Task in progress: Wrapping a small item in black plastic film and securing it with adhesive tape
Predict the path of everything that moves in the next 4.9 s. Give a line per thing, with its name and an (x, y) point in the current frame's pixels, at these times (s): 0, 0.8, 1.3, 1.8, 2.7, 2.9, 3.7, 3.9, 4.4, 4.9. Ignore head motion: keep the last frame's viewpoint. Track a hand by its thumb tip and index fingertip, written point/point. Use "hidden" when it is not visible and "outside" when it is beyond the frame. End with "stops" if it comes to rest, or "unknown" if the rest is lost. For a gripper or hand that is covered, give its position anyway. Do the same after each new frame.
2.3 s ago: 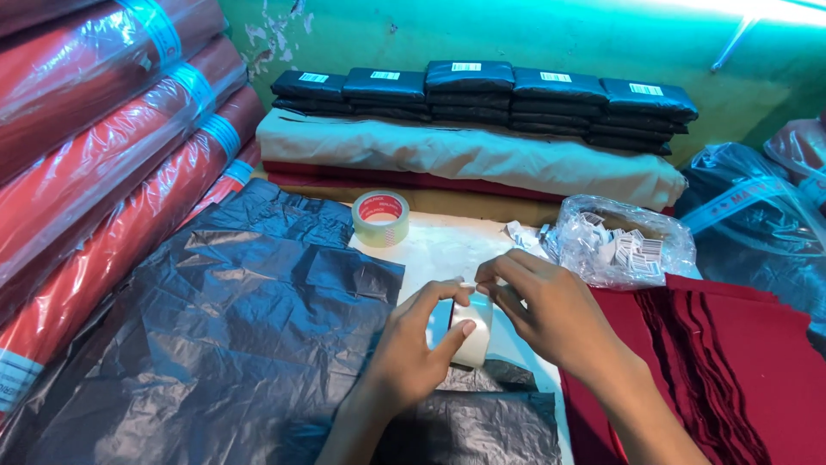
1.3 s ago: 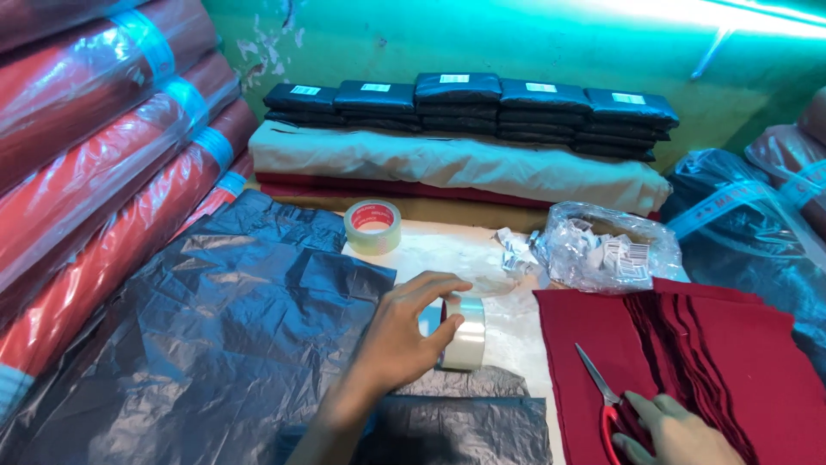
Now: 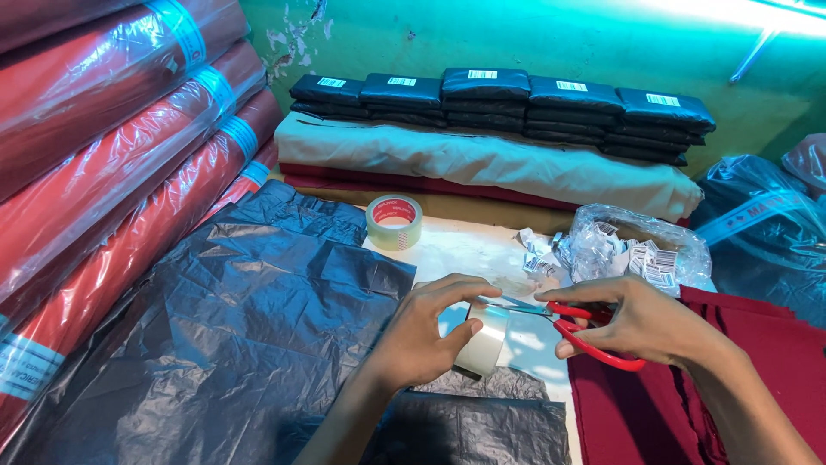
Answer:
clear tape roll with red core: (481, 340) (480, 339) (481, 339) (482, 339) (485, 288) stops
red-handled scissors: (570, 322) (570, 328) (628, 374) (621, 397) stops
black plastic-wrapped package: (475, 424) (475, 424) (475, 424) (475, 424) (475, 424) (471, 434) (475, 453) (476, 454) (477, 457) (482, 462)
left hand: (476, 323)/(499, 293) (476, 321)/(498, 284) (476, 320)/(497, 278) (474, 321)/(491, 263) (455, 371)/(462, 333) (440, 363)/(464, 340) (446, 391)/(472, 378) (448, 417)/(468, 395) (447, 419)/(466, 408) (488, 425)/(501, 404)
right hand: (556, 355)/(537, 297) (565, 355)/(546, 307) (617, 385)/(628, 349) (532, 369)/(535, 356) (502, 334)/(496, 297) (515, 382)/(516, 357) (520, 416)/(515, 407) (523, 423)/(520, 416) (514, 436)/(516, 420) (500, 445)/(489, 421)

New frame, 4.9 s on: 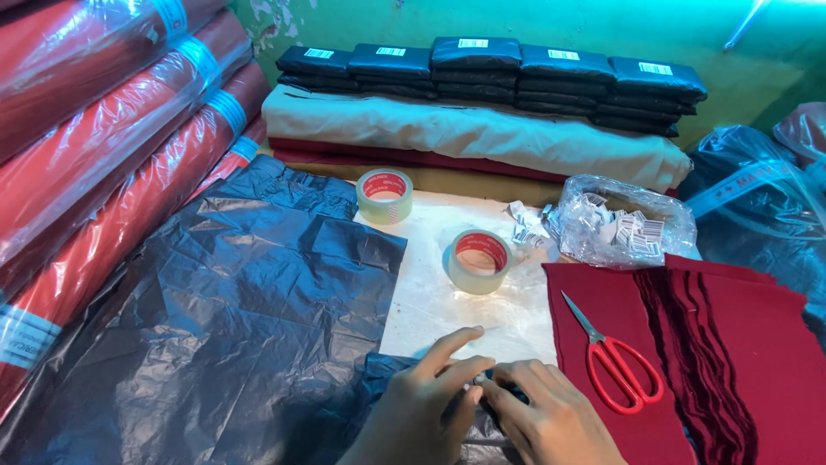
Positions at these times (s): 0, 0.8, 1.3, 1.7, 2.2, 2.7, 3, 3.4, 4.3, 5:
left hand: (479, 383)/(492, 365) (469, 387)/(493, 367) (471, 413)/(478, 392) (460, 428)/(466, 408) (452, 426)/(455, 413) (454, 434)/(466, 409) (456, 437)/(468, 407) (451, 435)/(464, 410) (455, 383)/(465, 365) (472, 402)/(466, 365)
right hand: (492, 405)/(481, 383) (493, 354)/(482, 344) (499, 356)/(492, 356) (492, 361)/(487, 367) (482, 375)/(469, 381) (471, 378)/(463, 379) (470, 383)/(464, 376) (470, 382)/(473, 365) (547, 386)/(547, 378) (564, 374)/(556, 370)

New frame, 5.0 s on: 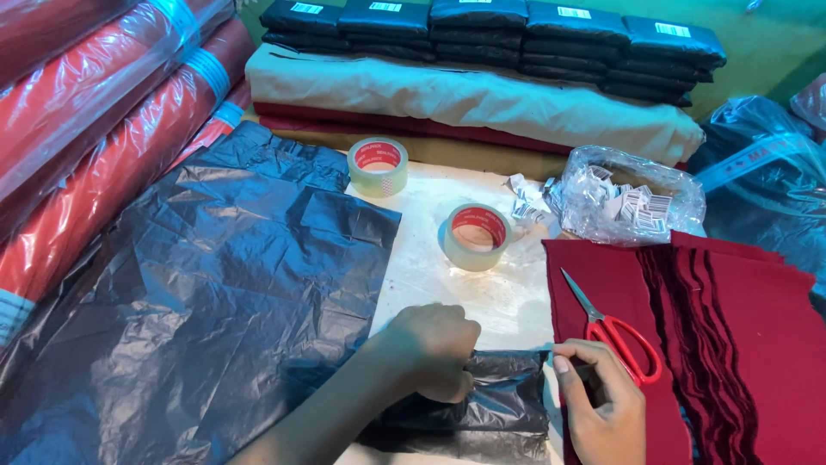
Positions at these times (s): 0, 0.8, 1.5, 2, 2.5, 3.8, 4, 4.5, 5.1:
black plastic-wrapped package: (467, 398) (453, 351) (462, 361) (458, 362) (450, 359) (450, 353) (451, 351) (449, 353) (454, 358)
left hand: (467, 388)/(461, 349) (448, 343)/(436, 340) (449, 351)/(458, 327) (463, 363)/(463, 349) (441, 347)/(425, 319) (443, 352)/(436, 327) (450, 357)/(444, 332) stops
right hand: (562, 358)/(554, 354) (490, 361)/(492, 333) (483, 365)/(486, 326) (482, 367)/(482, 327) (504, 425)/(510, 385) (516, 387)/(512, 361) (486, 367)/(483, 337) (478, 371)/(477, 341) (492, 365)/(491, 343)

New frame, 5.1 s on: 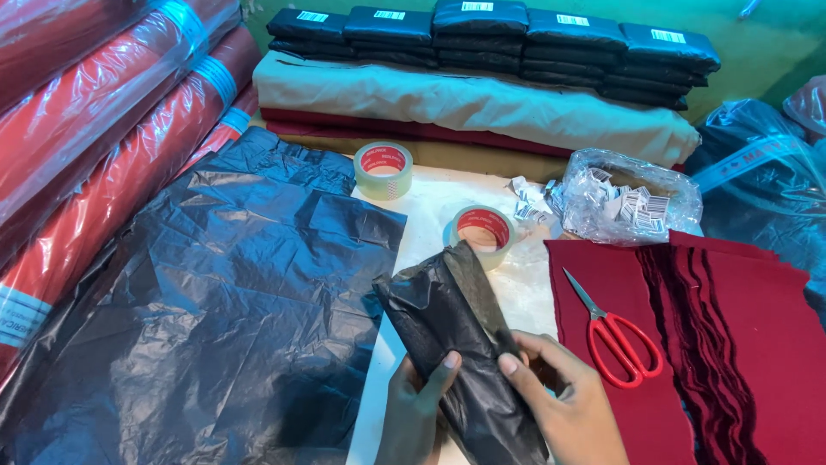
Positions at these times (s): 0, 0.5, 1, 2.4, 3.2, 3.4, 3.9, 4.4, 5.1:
black plastic-wrapped package: (465, 355) (456, 373) (448, 400) (476, 404) stops
left hand: (458, 354)/(449, 335) (477, 399)/(452, 368) (432, 419)/(448, 375) (496, 443)/(497, 400) (505, 458)/(496, 397) (495, 458)/(488, 389) (472, 454)/(484, 372) (495, 456)/(477, 371) (476, 442)/(475, 397)
right hand: (502, 362)/(500, 341) (508, 382)/(496, 365) (491, 397)/(475, 379) (601, 408)/(593, 378) (508, 442)/(517, 394) (507, 443)/(518, 395) (507, 442)/(516, 397) (506, 442)/(514, 399) (510, 436)/(522, 399)

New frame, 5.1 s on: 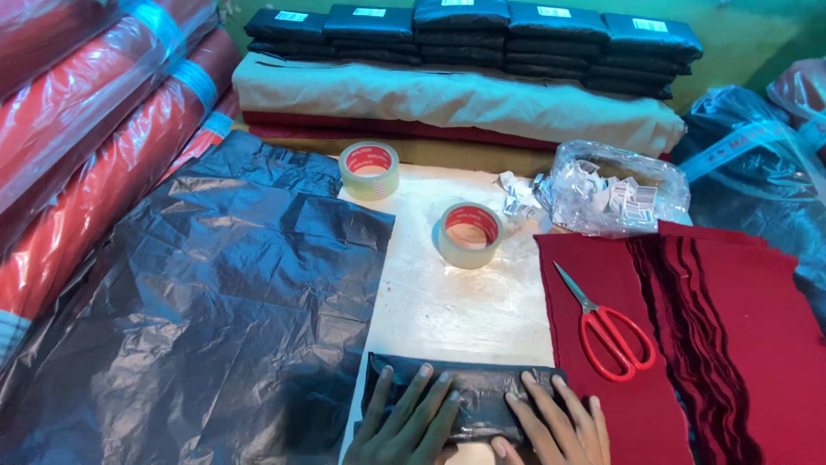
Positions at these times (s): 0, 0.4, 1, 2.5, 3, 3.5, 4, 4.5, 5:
clear tape roll with red core: (470, 235) (470, 235) (459, 295) (468, 315) (475, 317) (481, 321) (480, 316) (477, 324) (480, 329)
red-handled scissors: (601, 323) (601, 323) (601, 323) (601, 323) (601, 323) (598, 325) (605, 334) (612, 306) (587, 333)
left hand: (465, 441)/(462, 396) (468, 440)/(452, 401) (453, 412)/(446, 395) (466, 271)/(462, 269) (469, 265)/(469, 259) (491, 287)/(484, 268) (491, 264)/(486, 264) (499, 276)/(498, 276) (506, 276)/(505, 276)
right hand: (501, 433)/(511, 395) (512, 367)/(513, 342) (477, 318)/(469, 315) (483, 292)/(477, 294) (478, 295)/(483, 324) (595, 340)/(605, 309) (608, 349)/(612, 327) (607, 330)/(600, 282) (571, 362)/(557, 300)

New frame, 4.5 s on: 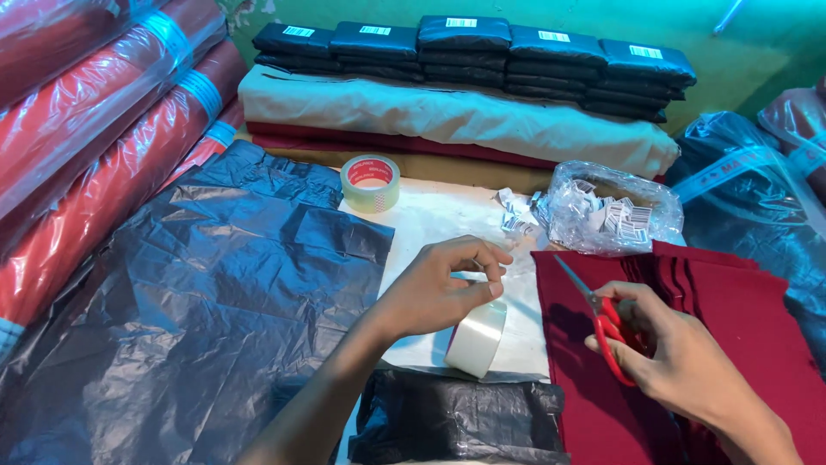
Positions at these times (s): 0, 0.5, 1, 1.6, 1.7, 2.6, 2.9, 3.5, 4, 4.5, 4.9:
clear tape roll with red core: (476, 336) (479, 342) (483, 344) (490, 345) (490, 345) (492, 340) (510, 286) (489, 302) stops
red-handled scissors: (609, 323) (584, 349) (567, 326) (571, 325) (573, 317) (590, 343) stops
left hand: (499, 289)/(498, 289) (505, 290)/(504, 289) (511, 290)/(509, 290) (504, 269)/(501, 267) (504, 287)/(497, 270) (466, 301)/(456, 282) (445, 403)/(449, 348) (457, 453)/(459, 412) (453, 446)/(456, 400) (440, 434)/(449, 380) (442, 443)/(451, 424)
right hand: (603, 346)/(597, 298) (567, 377)/(555, 315) (560, 339)/(535, 303) (572, 345)/(551, 306) (571, 340)/(557, 300) (494, 367)/(499, 360) (496, 322)/(505, 301) (476, 435)/(476, 406) (472, 411)/(470, 403) (481, 401)/(481, 399) (475, 406)/(473, 403)

